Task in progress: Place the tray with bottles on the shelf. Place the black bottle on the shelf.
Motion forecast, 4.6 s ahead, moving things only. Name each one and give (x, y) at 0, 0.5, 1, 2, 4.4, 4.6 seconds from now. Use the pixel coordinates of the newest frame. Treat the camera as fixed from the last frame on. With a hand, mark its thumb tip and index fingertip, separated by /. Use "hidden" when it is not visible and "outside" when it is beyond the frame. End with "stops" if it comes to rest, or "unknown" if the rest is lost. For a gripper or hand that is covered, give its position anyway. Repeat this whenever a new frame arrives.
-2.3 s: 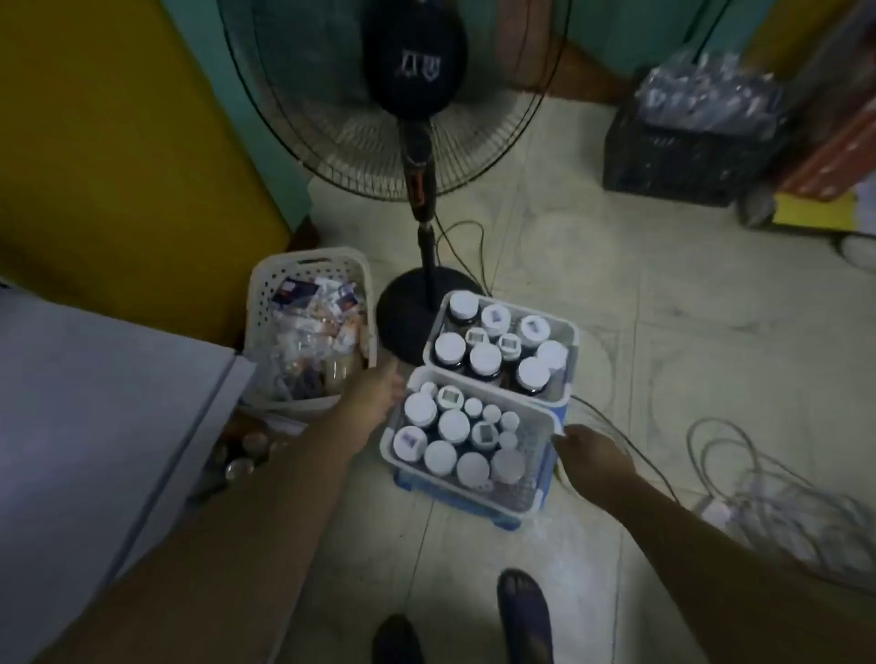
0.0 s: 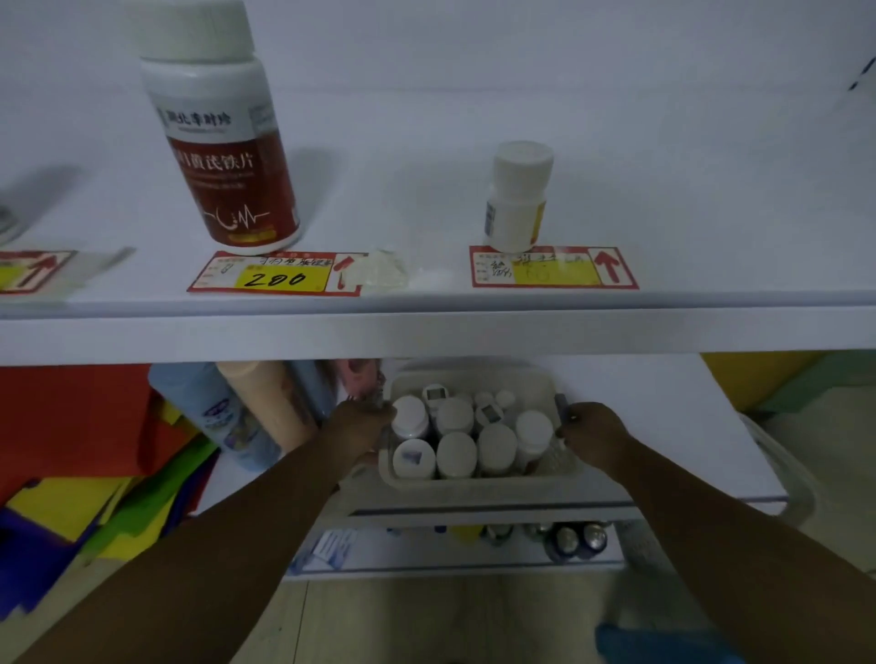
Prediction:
white perforated tray with white bottles: (472, 435) (505, 433) stops
white perforated tray with mixed bottles: outside outside outside outside (789, 469) (789, 469)
black bottle with pink label: hidden hidden hidden outside (694, 439) (737, 435)
black bottle with pink label: hidden hidden hidden outside (739, 439) (784, 428)
black bottle with pink label: hidden hidden hidden outside (622, 389) hidden
black bottle with pink label: hidden hidden hidden outside hidden (666, 459)
white bottle with grey-printed label: hidden hidden hidden outside (669, 388) hidden
white bottle with grey-printed label: hidden hidden hidden outside (721, 394) hidden
left hand: (394, 410)/(395, 420) (562, 373)/(542, 342) outside outside (706, 442)/(687, 393) (754, 430)/(727, 392)
right hand: (563, 431)/(560, 432) (643, 429)/(661, 381) outside outside (747, 430)/(764, 414) (802, 413)/(823, 388)

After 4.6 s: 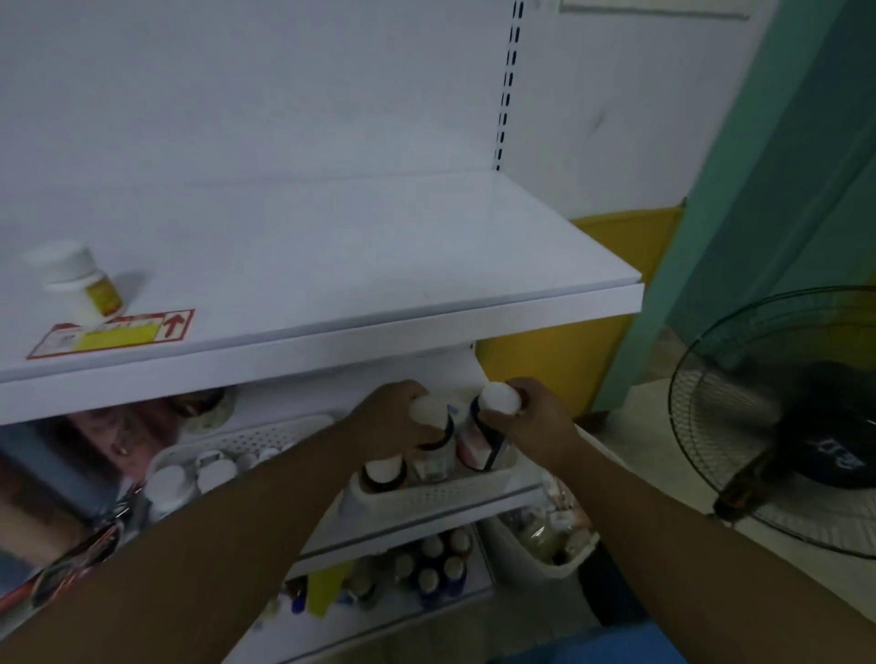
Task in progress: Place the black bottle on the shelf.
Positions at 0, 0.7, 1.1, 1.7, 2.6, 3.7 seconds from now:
black bottle with pink label: (431, 438) outside hidden hidden hidden outside
black bottle with pink label: (489, 424) (194, 561) outside hidden outside outside
left hand: (442, 431)/(433, 404) (24, 557)/outside unknown
right hand: (479, 410)/(501, 386) (127, 499)/(104, 518) unknown

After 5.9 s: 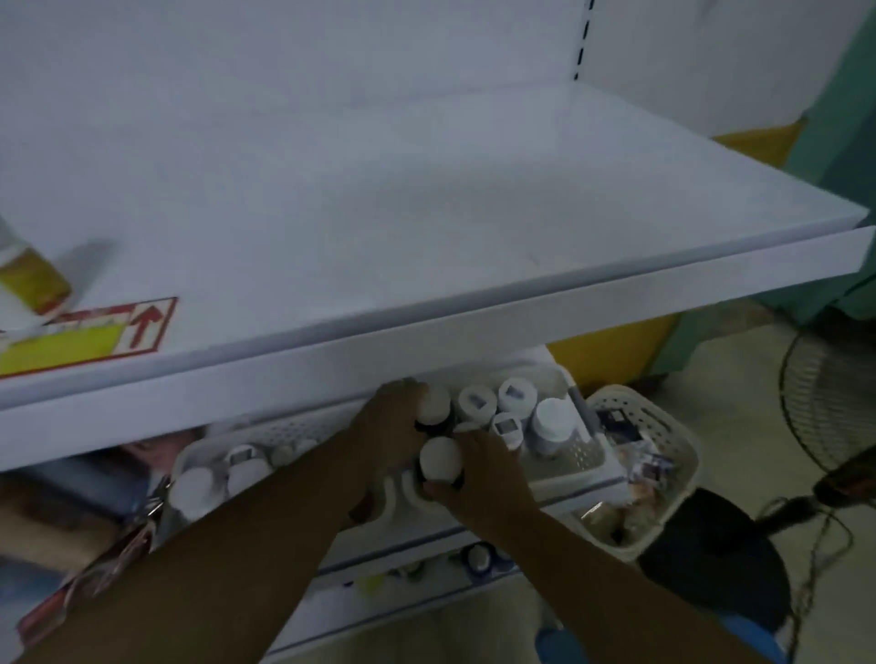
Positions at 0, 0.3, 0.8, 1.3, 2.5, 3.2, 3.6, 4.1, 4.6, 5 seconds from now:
black bottle with pink label: (433, 409) (434, 408) (345, 484) hidden hidden hidden outside outside stops
black bottle with pink label: (439, 465) (444, 464) (444, 468) outside hidden outside outside outside stops
left hand: (427, 426)/(425, 397) (442, 423)/(434, 403) (349, 426)/(344, 388) unknown
right hand: (424, 479)/(448, 431) (424, 487)/(445, 446) (418, 417)/(419, 406) unknown

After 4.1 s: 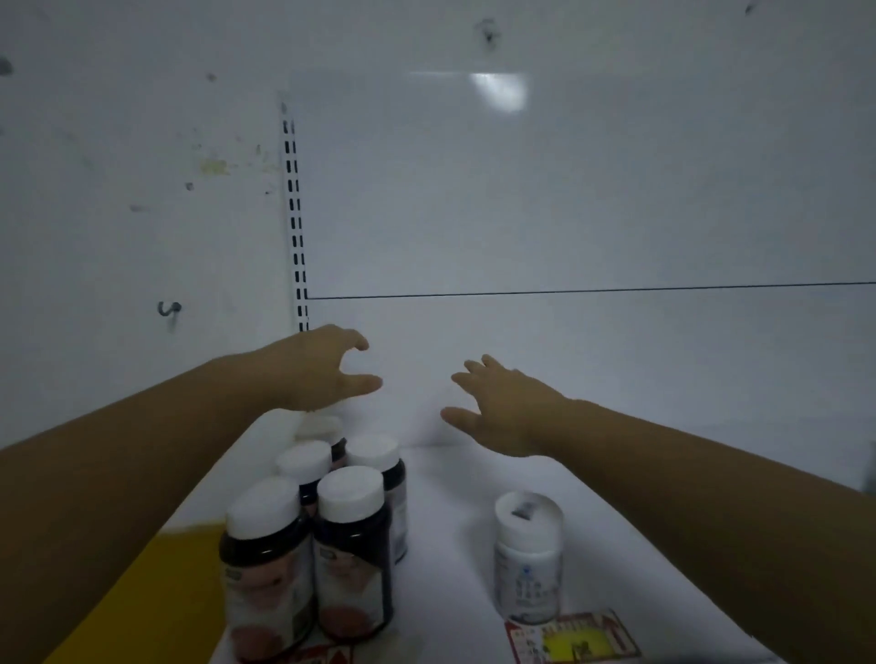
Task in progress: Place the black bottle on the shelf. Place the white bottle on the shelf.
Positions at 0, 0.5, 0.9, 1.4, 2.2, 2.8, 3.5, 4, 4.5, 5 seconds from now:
small white bottle with green and orange label: hidden hidden hidden hidden outside outside hidden hidden outside (814, 466)
small white bottle with green and orange label: hidden hidden hidden hidden outside outside outside outside outside (833, 542)
left hand: (383, 377)/(367, 341) outside/(779, 339) outside outside outside outside outside outside outside (686, 419)/(649, 411)
right hand: (441, 403)/(451, 367) outside outside outside outside outside outside outside outside (780, 496)/(768, 481)

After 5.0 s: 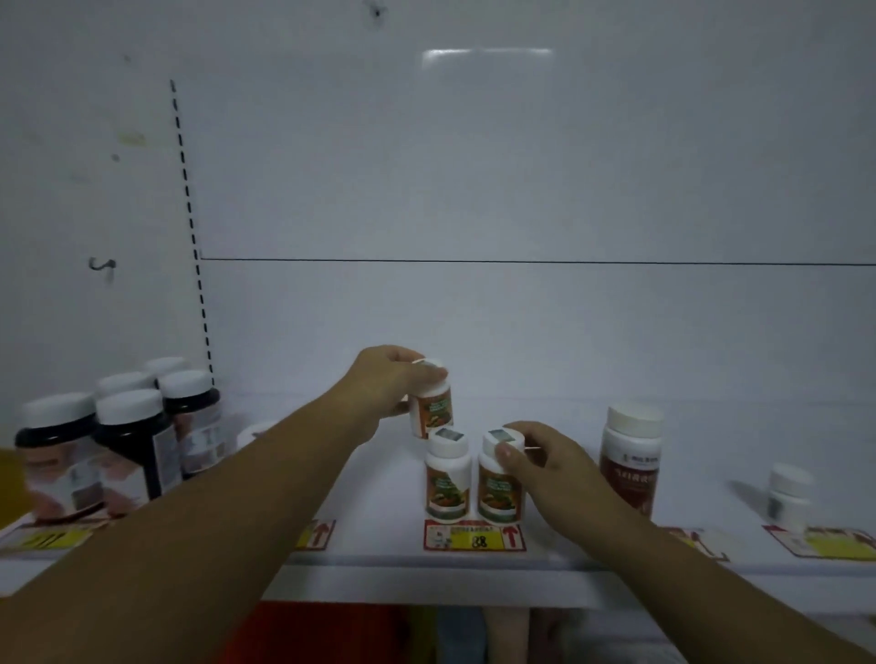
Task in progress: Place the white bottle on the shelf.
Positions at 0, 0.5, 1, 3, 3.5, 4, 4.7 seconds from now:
small white bottle with green and orange label: (430, 400) (448, 420) stops
small white bottle with green and orange label: (501, 476) (495, 470) (483, 476) stops
left hand: (442, 371)/(430, 365) (471, 417)/(461, 418) (714, 316)/(652, 300) outside outside outside outside
right hand: (497, 441)/(493, 428) (489, 447)/(494, 413) (706, 422)/(686, 342) outside outside outside outside

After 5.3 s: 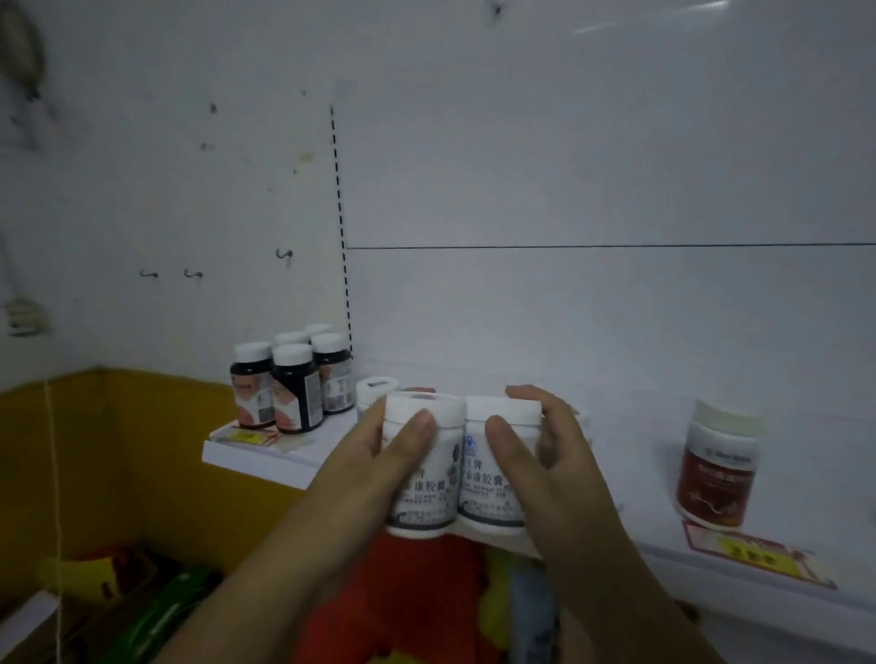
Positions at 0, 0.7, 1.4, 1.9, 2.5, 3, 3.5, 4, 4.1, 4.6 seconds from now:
white bottle with grey-printed label: (422, 464) (387, 349) (398, 374) stops
white bottle with grey-printed label: (498, 464) (419, 421) stops
left hand: (433, 416)/(448, 393) (398, 339)/(403, 324) (449, 328)/(456, 320) outside/(864, 366) outside outside outside outside outside outside
right hand: (494, 441)/(497, 392) (406, 408)/(417, 384) (447, 340)/(471, 316) outside outside outside outside outside outside outside

